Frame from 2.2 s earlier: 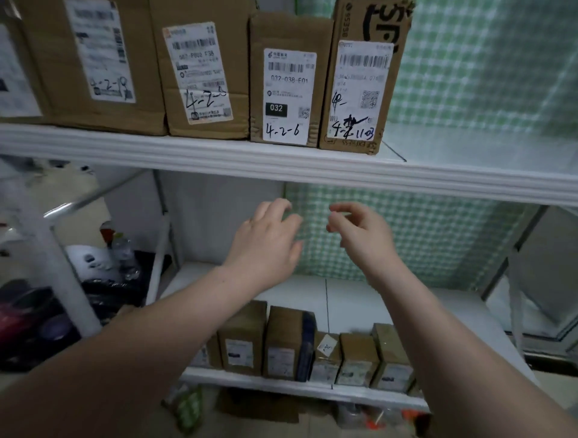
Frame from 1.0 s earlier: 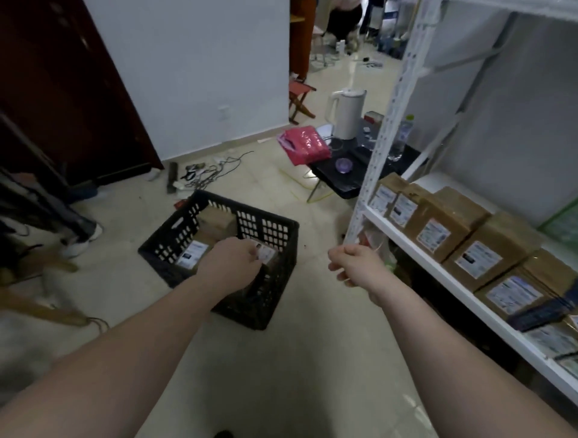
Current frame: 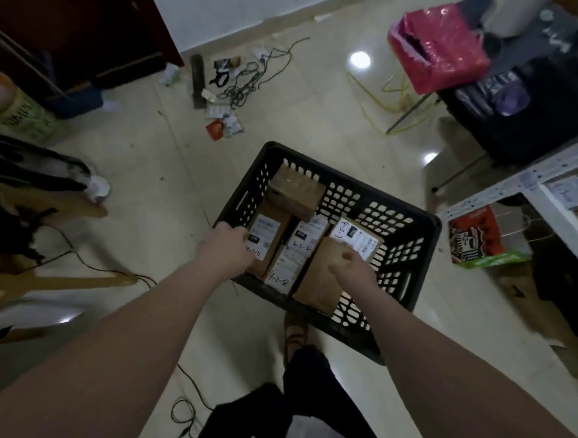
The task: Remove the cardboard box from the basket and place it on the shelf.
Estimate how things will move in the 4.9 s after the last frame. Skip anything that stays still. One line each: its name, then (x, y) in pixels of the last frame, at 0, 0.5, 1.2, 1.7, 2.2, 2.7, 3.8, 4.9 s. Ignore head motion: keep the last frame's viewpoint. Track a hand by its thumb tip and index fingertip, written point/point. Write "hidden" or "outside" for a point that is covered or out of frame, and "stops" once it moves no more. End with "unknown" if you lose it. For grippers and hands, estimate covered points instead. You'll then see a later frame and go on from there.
small cardboard box labeled 4-2-13: (295, 191) (294, 185) (285, 202) (308, 213) (297, 240) (358, 243) outside hidden
left hand: (254, 249)/(245, 234) (247, 206)/(253, 174) (252, 192)/(257, 176) (283, 187)/(292, 200) (294, 196)/(293, 212) (351, 207)/(355, 221) outside unknown
right hand: (334, 263)/(343, 252) (297, 195)/(314, 183) (289, 223)/(310, 196) (313, 244)/(337, 207) (348, 225)/(332, 231) (372, 262)/(359, 251) outside unknown

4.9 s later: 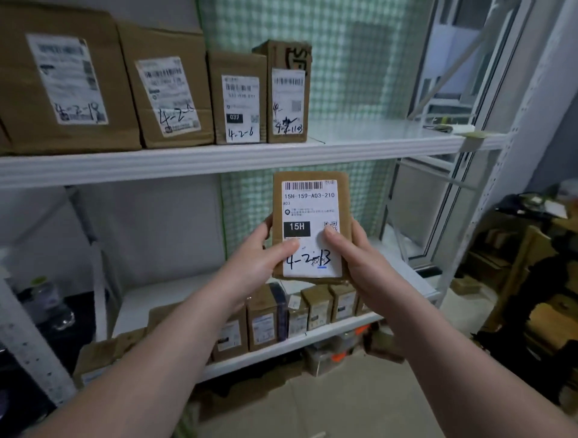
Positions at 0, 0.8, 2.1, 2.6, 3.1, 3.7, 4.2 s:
small cardboard box labeled 4-2-13: (312, 225) (354, 99) (345, 101) (335, 108) (332, 108) (341, 102) (336, 103)
left hand: (304, 238)/(290, 218) (338, 141)/(344, 97) (331, 134)/(338, 106) (339, 161)/(336, 128) (334, 153)/(326, 125) (339, 139)/(331, 124) (332, 148)/(322, 124)
right hand: (318, 231)/(327, 210) (362, 97)/(364, 82) (344, 125)/(355, 103) (342, 128)/(346, 113) (339, 124)/(344, 112) (347, 137)/(350, 119) (335, 118)/(340, 113)

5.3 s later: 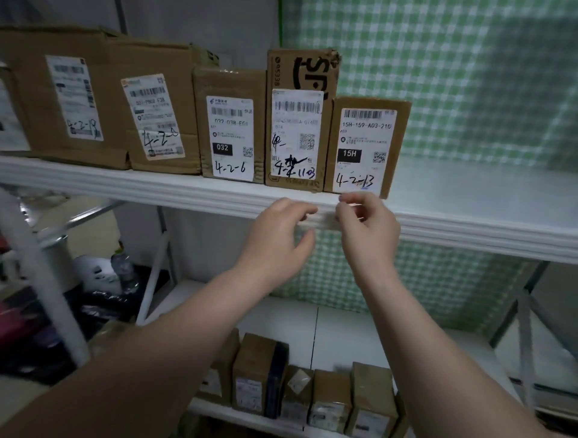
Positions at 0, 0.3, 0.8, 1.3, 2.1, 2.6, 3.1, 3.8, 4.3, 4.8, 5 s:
left hand: (311, 227)/(315, 208) (230, 323)/(241, 304) outside unknown
right hand: (341, 204)/(336, 199) (250, 325)/(246, 333) outside outside outside outside outside outside outside outside outside

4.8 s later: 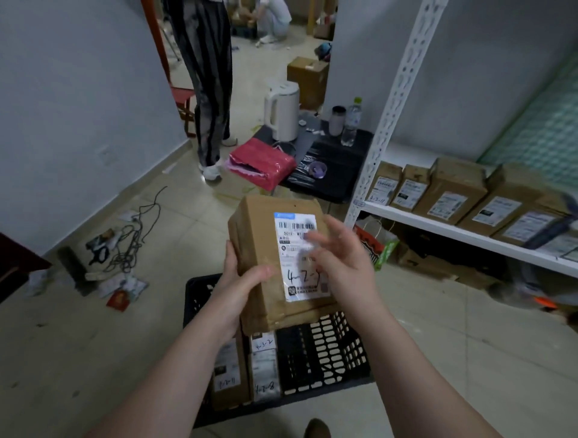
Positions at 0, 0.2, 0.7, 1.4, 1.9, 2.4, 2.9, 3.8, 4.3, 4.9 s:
large cardboard box labeled 4-2-9: (284, 264) (255, 264) (297, 318) outside outside outside outside outside outside outside
left hand: (276, 268)/(238, 235) (222, 265)/(223, 242) (247, 313)/(275, 287) outside outside outside outside outside outside outside
right hand: (314, 249)/(321, 217) (287, 252)/(307, 229) (324, 331)/(332, 297) outside outside outside outside outside outside outside

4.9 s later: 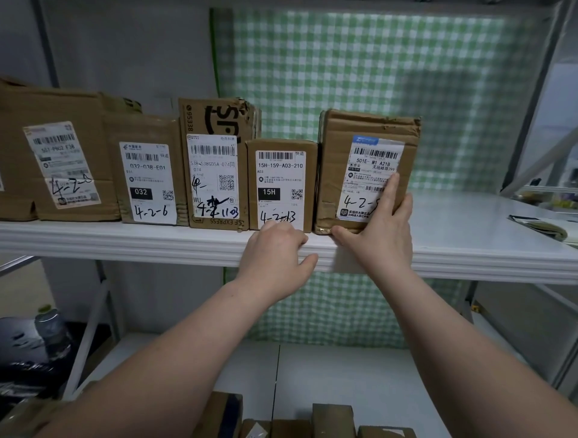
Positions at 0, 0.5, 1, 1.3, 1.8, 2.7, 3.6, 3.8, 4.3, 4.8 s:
left hand: (318, 248)/(306, 237) (318, 250)/(305, 241) (292, 282)/(289, 261) (246, 400)/(248, 379) unknown
right hand: (333, 227)/(398, 171) (339, 230)/(391, 173) (350, 257)/(353, 237) (290, 372)/(285, 374) outside unknown

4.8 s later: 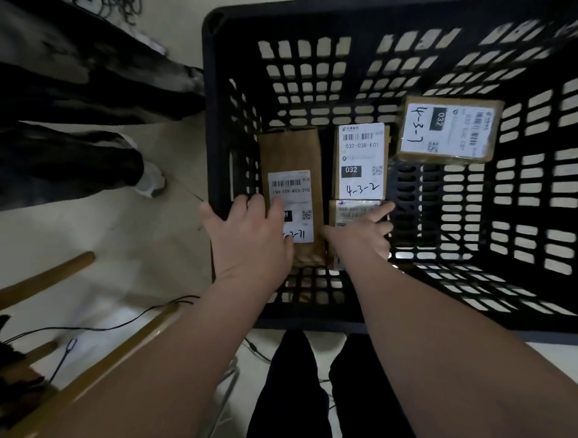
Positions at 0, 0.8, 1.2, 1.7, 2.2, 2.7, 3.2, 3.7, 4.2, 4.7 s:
small taped cardboard box labeled 4-2-8: (354, 230) (474, 229) hidden hidden hidden hidden hidden hidden hidden hidden
left hand: (285, 235)/(272, 200) (442, 247)/(386, 165) unknown
right hand: (325, 229)/(396, 204) (442, 201)/(525, 193) unknown

